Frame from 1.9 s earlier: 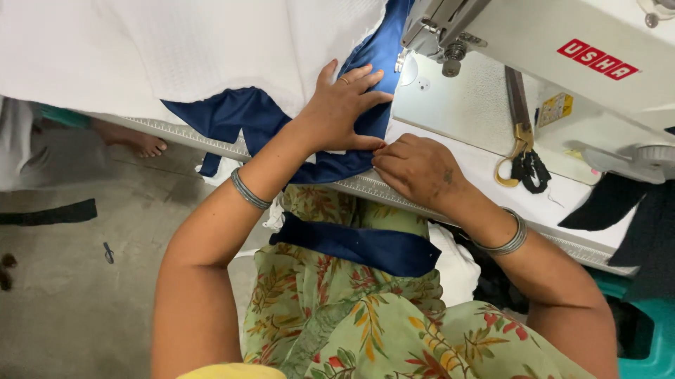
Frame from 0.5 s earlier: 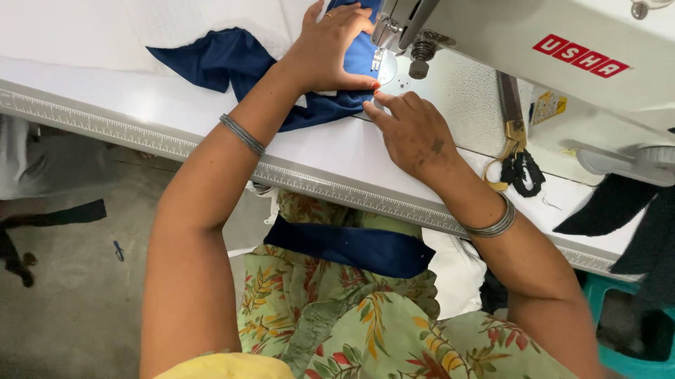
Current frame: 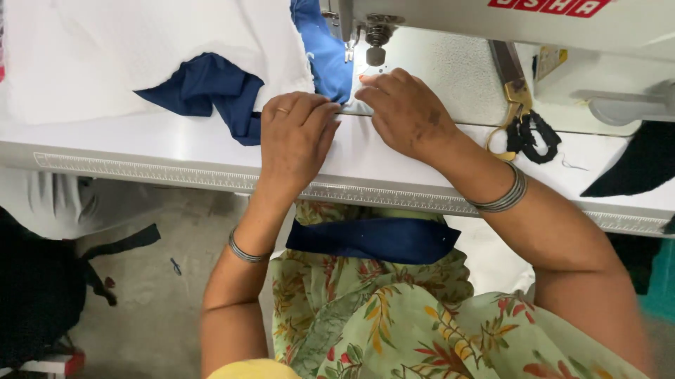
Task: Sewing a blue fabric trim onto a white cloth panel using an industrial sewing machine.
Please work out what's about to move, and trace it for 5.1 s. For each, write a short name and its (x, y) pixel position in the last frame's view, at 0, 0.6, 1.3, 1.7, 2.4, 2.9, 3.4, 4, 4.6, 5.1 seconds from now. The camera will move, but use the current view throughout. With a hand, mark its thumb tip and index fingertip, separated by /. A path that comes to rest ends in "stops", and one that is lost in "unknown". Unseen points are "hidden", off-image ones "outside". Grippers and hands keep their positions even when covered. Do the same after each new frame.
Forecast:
white cloth panel with blue trim: (216, 42) (220, 30) (221, 25) (220, 24) (231, 19) (229, 19) (223, 23) (224, 29) (221, 26) (224, 32)
left hand: (338, 123)/(337, 107) (320, 88)/(332, 77) (324, 89)/(324, 77) (317, 84)/(307, 72) (338, 98)/(339, 85) (344, 111)/(353, 93) (342, 101)/(351, 95) (344, 104)/(353, 96) (338, 110)/(351, 97) (339, 111)/(351, 101)
right hand: (378, 112)/(358, 94) (381, 112)/(354, 99) (386, 108)/(356, 97) (386, 110)/(357, 98) (381, 112)/(358, 100) (383, 118)/(361, 105) (389, 119)/(360, 106) (387, 124)/(362, 109) stops

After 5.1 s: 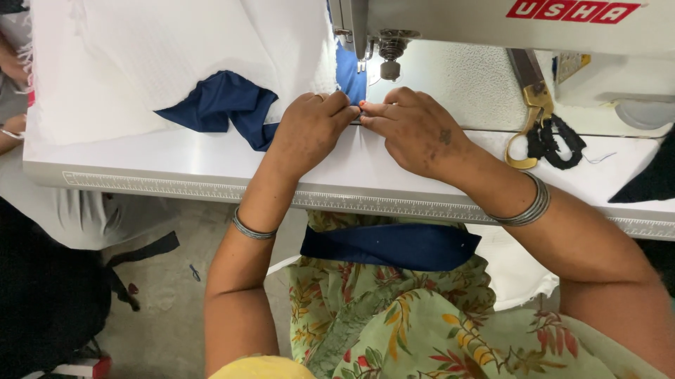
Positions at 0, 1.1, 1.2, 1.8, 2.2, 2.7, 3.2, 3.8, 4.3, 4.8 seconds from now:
white cloth panel with blue trim: (232, 51) (221, 58) (221, 58) (220, 58) (221, 57) (221, 57) (214, 53) (214, 45) (204, 35) (198, 34)
left hand: (344, 120)/(356, 110) (351, 122)/(349, 118) (350, 121)/(350, 117) (347, 121)/(348, 116) (344, 117)/(347, 113) (344, 117)/(345, 114) (340, 116)/(342, 114) (343, 105)/(343, 101) (343, 96)/(349, 92) (351, 96)/(349, 85)
right hand: (393, 133)/(365, 119) (390, 137)/(361, 120) (390, 137)/(362, 121) (390, 137)/(359, 120) (387, 138)/(358, 119) (387, 135)/(359, 117) (389, 132)/(358, 113) (377, 128)/(358, 103) (377, 124)/(361, 94) (376, 122)/(365, 87)

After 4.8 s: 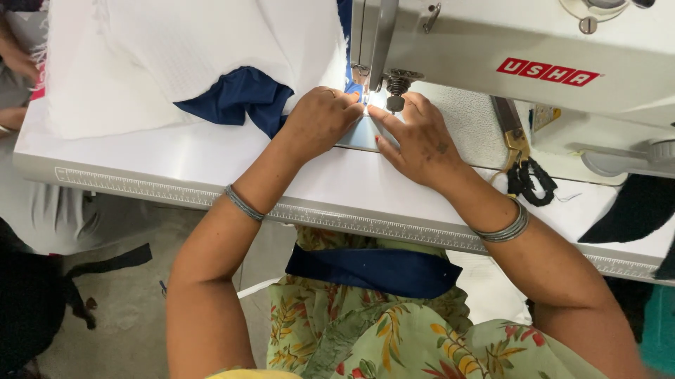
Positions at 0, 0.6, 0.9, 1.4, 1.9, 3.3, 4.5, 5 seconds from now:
white cloth panel with blue trim: (227, 47) (228, 46) (229, 46) (239, 50) (225, 152) (275, 167) (277, 162) (275, 173)
left hand: (356, 118)/(356, 108) (361, 115)/(357, 109) (361, 115)/(357, 109) (267, 56)/(242, 31) (263, 201)/(235, 212) (359, 103)/(336, 86) (316, 72)/(320, 74) (355, 119)/(374, 99)
right hand: (378, 141)/(371, 110) (379, 141)/(374, 108) (380, 140)/(374, 107) (386, 135)/(387, 103) (396, 132)/(402, 105) (344, 240)/(342, 241) (341, 254)/(342, 256) (342, 260)/(345, 243)

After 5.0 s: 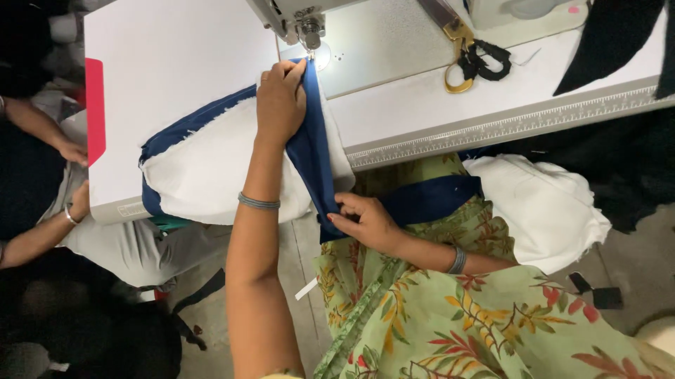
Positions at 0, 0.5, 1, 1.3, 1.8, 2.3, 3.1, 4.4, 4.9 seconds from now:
white cloth panel with blue trim: (243, 163) (235, 158) (231, 162) (231, 159) (227, 164) (218, 167) (217, 161) (220, 149) (219, 155)
left hand: (298, 89)/(306, 63) (310, 90)/(307, 64) (308, 93)/(309, 71) (321, 107)/(310, 72) (335, 140)/(304, 72) (333, 147)/(290, 77) (333, 142)/(286, 73) (236, 139)/(183, 129) (189, 117)/(159, 99)
right hand: (331, 218)/(332, 203) (351, 212)/(350, 196) (357, 211)/(351, 196) (360, 209)/(354, 194) (353, 213)/(352, 207) (362, 213)/(359, 205) (477, 87)/(476, 83) (480, 87)/(479, 80) (488, 86)/(485, 82)

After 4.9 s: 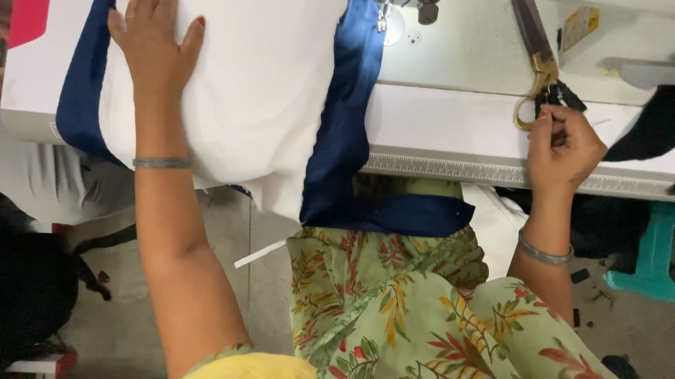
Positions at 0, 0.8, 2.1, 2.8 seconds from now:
white cloth panel with blue trim: (227, 89) (261, 77) (263, 51) (257, 65)
left hand: (204, 29)/outside (315, 141)/(312, 145) (343, 75)/(373, 62) (362, 110)/(379, 65)
right hand: (547, 118)/(544, 112) (368, 175)/(360, 161) (331, 181)/(338, 177) (346, 189)/(354, 185)

